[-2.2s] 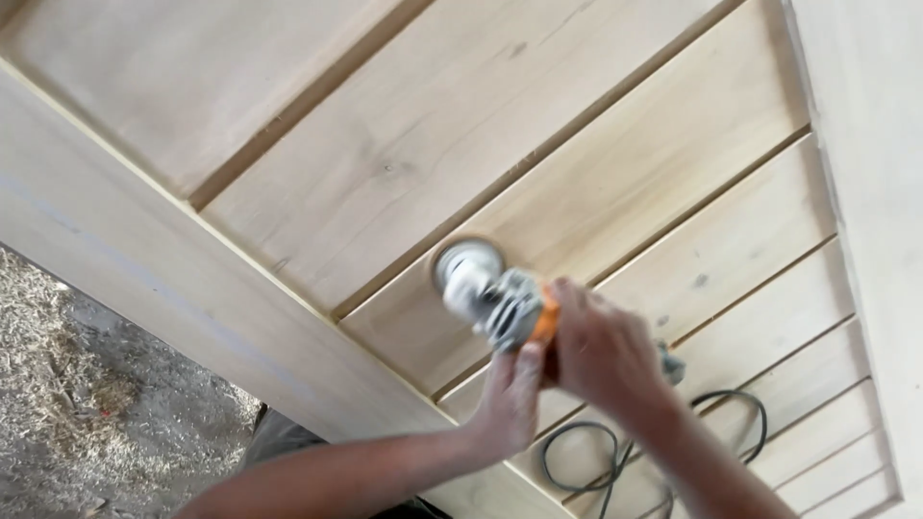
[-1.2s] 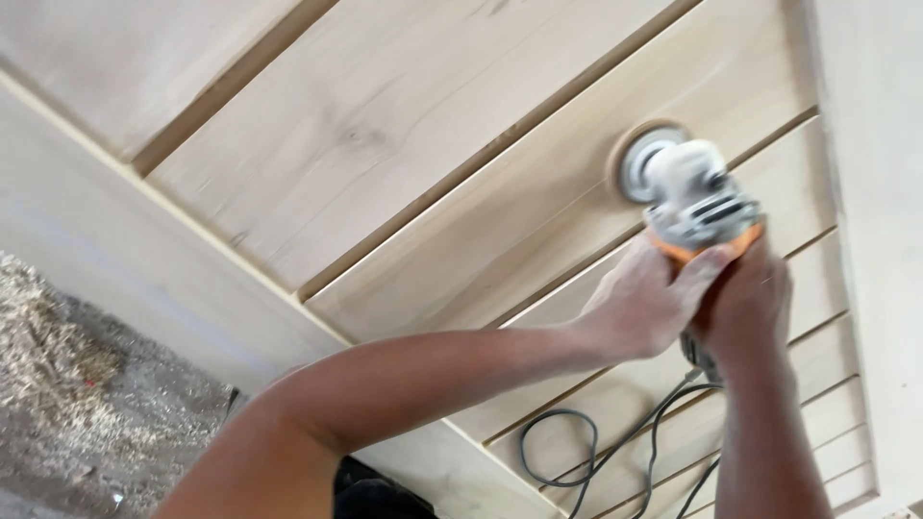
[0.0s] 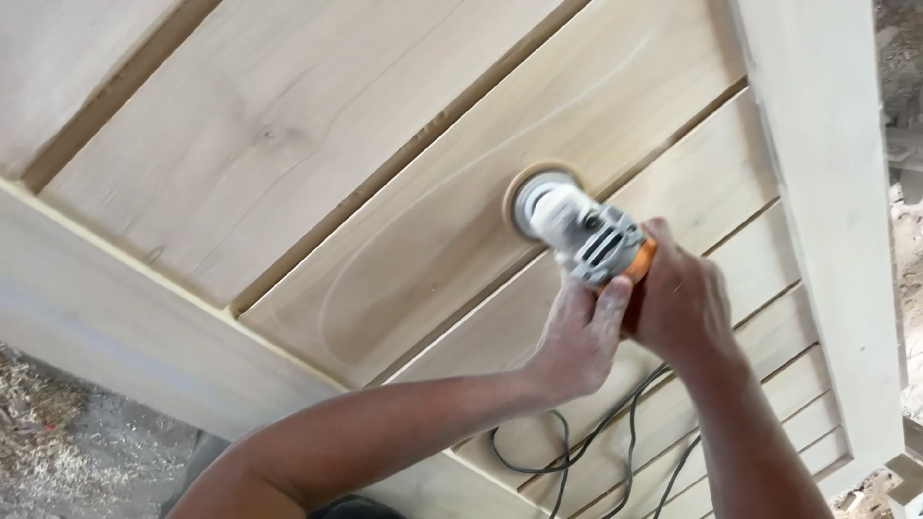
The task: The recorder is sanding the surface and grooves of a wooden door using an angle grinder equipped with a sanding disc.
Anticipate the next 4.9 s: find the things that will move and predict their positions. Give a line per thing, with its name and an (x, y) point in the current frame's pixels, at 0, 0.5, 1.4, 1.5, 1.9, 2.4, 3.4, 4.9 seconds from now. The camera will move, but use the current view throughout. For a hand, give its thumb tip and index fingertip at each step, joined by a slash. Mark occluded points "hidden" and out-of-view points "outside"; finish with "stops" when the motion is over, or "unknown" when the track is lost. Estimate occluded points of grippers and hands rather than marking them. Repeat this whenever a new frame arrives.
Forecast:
orange and grey angle grinder: (606, 247) (836, 133) (538, 292) (513, 303) (482, 304) (437, 249) (437, 267) (607, 217)
left hand: (620, 281)/(621, 267) (874, 159)/(843, 168) (554, 334)/(556, 294) (527, 349)/(536, 308) (481, 355)/(495, 307) (430, 298)/(448, 261) (437, 316)/(460, 264) (624, 250)/(620, 220)
right hand: (601, 289)/(639, 238) (790, 183)/(849, 142) (525, 343)/(580, 288) (504, 349)/(555, 296) (481, 341)/(525, 300) (429, 305)/(485, 254) (434, 311)/(484, 266) (582, 266)/(644, 233)

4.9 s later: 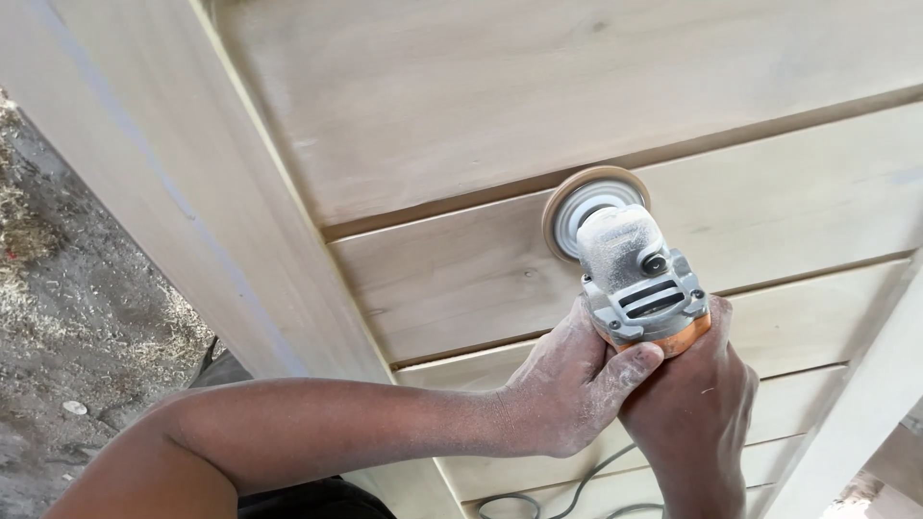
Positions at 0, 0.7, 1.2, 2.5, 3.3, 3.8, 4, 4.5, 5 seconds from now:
orange and grey angle grinder: (646, 298) (735, 272) (796, 265) (851, 302) (763, 308) (692, 292) (622, 289) (454, 301) (336, 354)
left hand: (660, 351)/(659, 306) (761, 311)/(745, 293) (817, 302)/(805, 308) (871, 360)/(861, 357) (779, 342)/(756, 341) (697, 324)/(679, 314) (619, 317)/(617, 307) (439, 341)/(455, 318) (300, 401)/(342, 360)
right hand: (611, 337)/(681, 317) (690, 310)/(755, 297) (735, 299)/(806, 283) (771, 335)/(871, 320) (708, 337)/(771, 324) (645, 326)/(698, 306) (584, 322)/(632, 301) (434, 336)/(477, 312) (333, 385)/(372, 364)

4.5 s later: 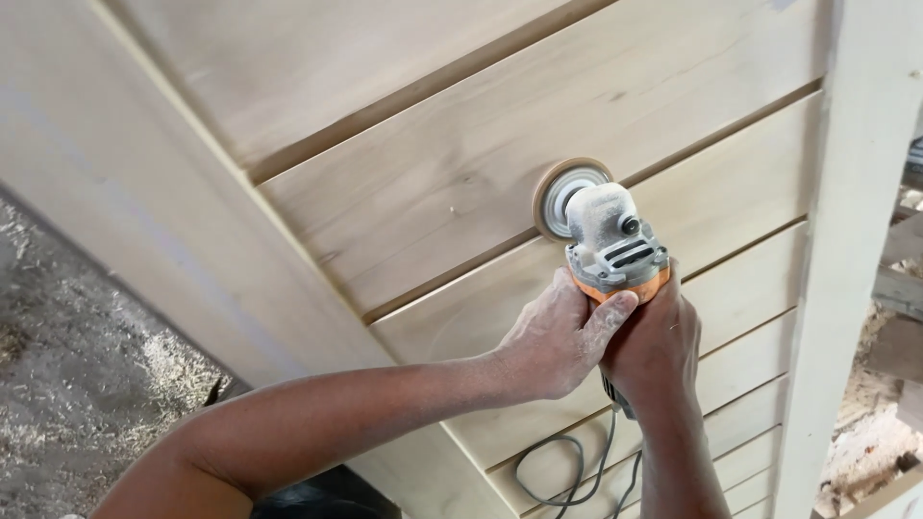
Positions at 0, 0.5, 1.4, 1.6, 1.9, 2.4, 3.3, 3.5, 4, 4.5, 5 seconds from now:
orange and grey angle grinder: (620, 255) (508, 316) (574, 317) (610, 303) (527, 327) (488, 342) (752, 276) (814, 273) outside (555, 363) (450, 342)
left hand: (633, 295)/(617, 273) (505, 364)/(514, 321) (572, 367)/(576, 324) (609, 353)/(608, 317) (516, 381)/(526, 337) (489, 392)/(499, 336) (776, 314)/(746, 288) (842, 308)/(794, 290) outside (565, 419)/(579, 372) (452, 394)/(483, 341)
right hand: (591, 293)/(637, 266) (494, 348)/(539, 325) (548, 354)/(609, 332) (569, 337)/(637, 316) (508, 358)/(570, 331) (475, 370)/(527, 339) (720, 306)/(766, 290) (768, 301)/(811, 285) (872, 294)/outside (535, 394)/(591, 362) (450, 379)/(495, 336)

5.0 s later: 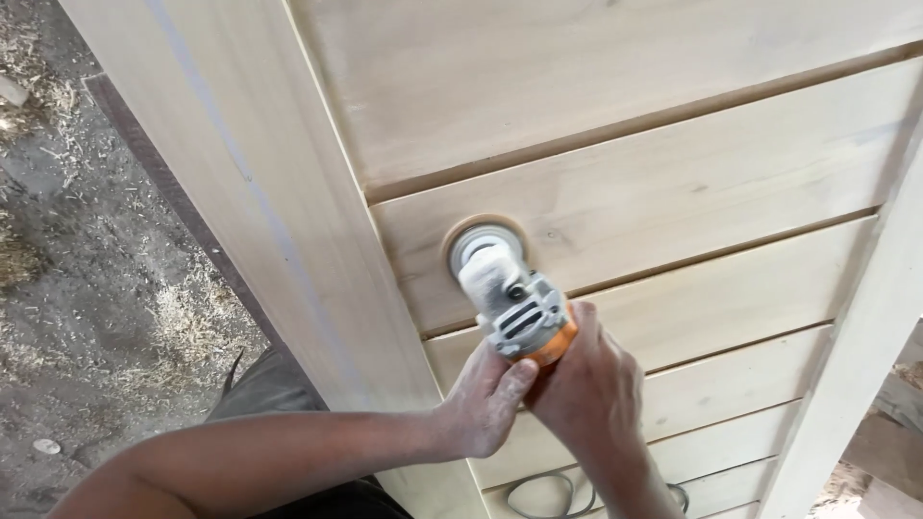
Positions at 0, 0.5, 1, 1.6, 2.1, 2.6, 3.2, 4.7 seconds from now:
orange and grey angle grinder: (522, 319) (617, 309) (753, 295) outside (900, 309) (635, 263) (524, 255) (514, 286)
left hand: (530, 362)/(552, 321) (626, 351)/(620, 305) (772, 331)/(743, 303) outside outside/(867, 346) (654, 309)/(637, 276) (523, 294)/(535, 271) (508, 325)/(530, 292)
right hand: (515, 354)/(563, 318) (585, 340)/(646, 325) (709, 319)/(762, 305) (902, 329)/outside (826, 329)/(882, 320) (591, 307)/(656, 283) (496, 294)/(554, 271) (487, 319)/(550, 298)

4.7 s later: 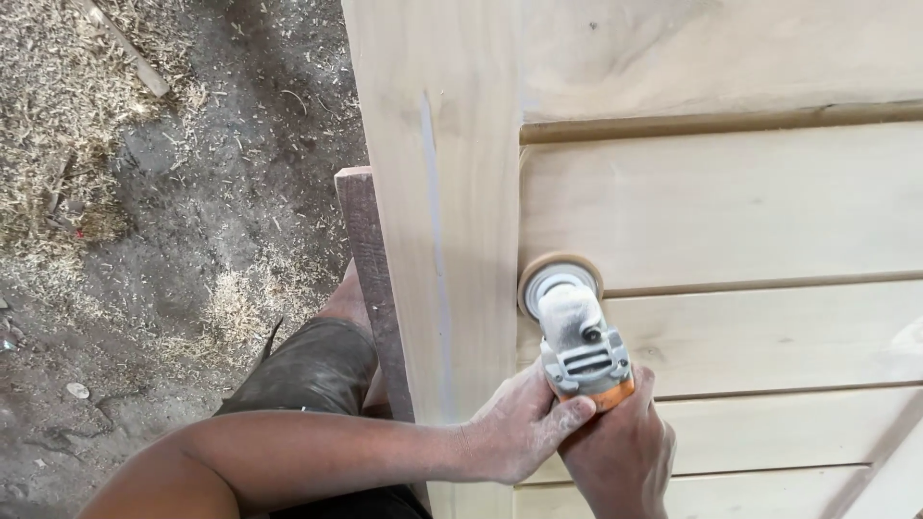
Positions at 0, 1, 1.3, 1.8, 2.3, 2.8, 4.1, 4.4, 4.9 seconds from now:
orange and grey angle grinder: (586, 362) (579, 397) (591, 385) (587, 285) (570, 397) (588, 417) outside outside outside
left hand: (592, 402)/(604, 369) (582, 442)/(598, 400) (593, 429)/(607, 384) (587, 335)/(588, 296) (567, 441)/(579, 397) (603, 469)/(611, 425) outside outside outside
right hand: (552, 393)/(618, 376) (553, 421)/(613, 394) (558, 408)/(621, 389) (546, 332)/(615, 320) (537, 425)/(603, 402) (568, 437)/(625, 418) (878, 399)/outside outside outside

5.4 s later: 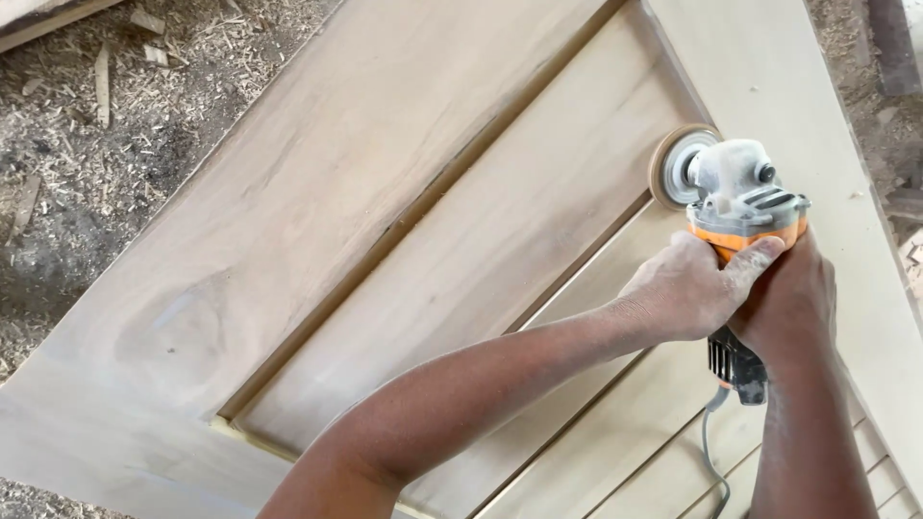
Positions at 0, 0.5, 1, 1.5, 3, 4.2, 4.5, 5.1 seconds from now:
orange and grey angle grinder: (748, 209) (709, 144) (624, 168) (630, 166) (570, 96) (427, 242) (402, 291) (518, 260)
left hand: (779, 243)/(758, 240) (744, 171)/(725, 196) (638, 210)/(623, 205) (649, 187)/(632, 203) (583, 109)/(580, 171) (430, 271)/(442, 258) (409, 320)/(425, 295) (532, 286)/(532, 262)
right hand: (702, 260)/(757, 218) (667, 214)/(730, 165) (602, 226)/(649, 188) (601, 231)/(649, 181) (553, 171)/(599, 123) (425, 287)/(460, 243) (410, 332)/(440, 281) (519, 298)/(550, 260)

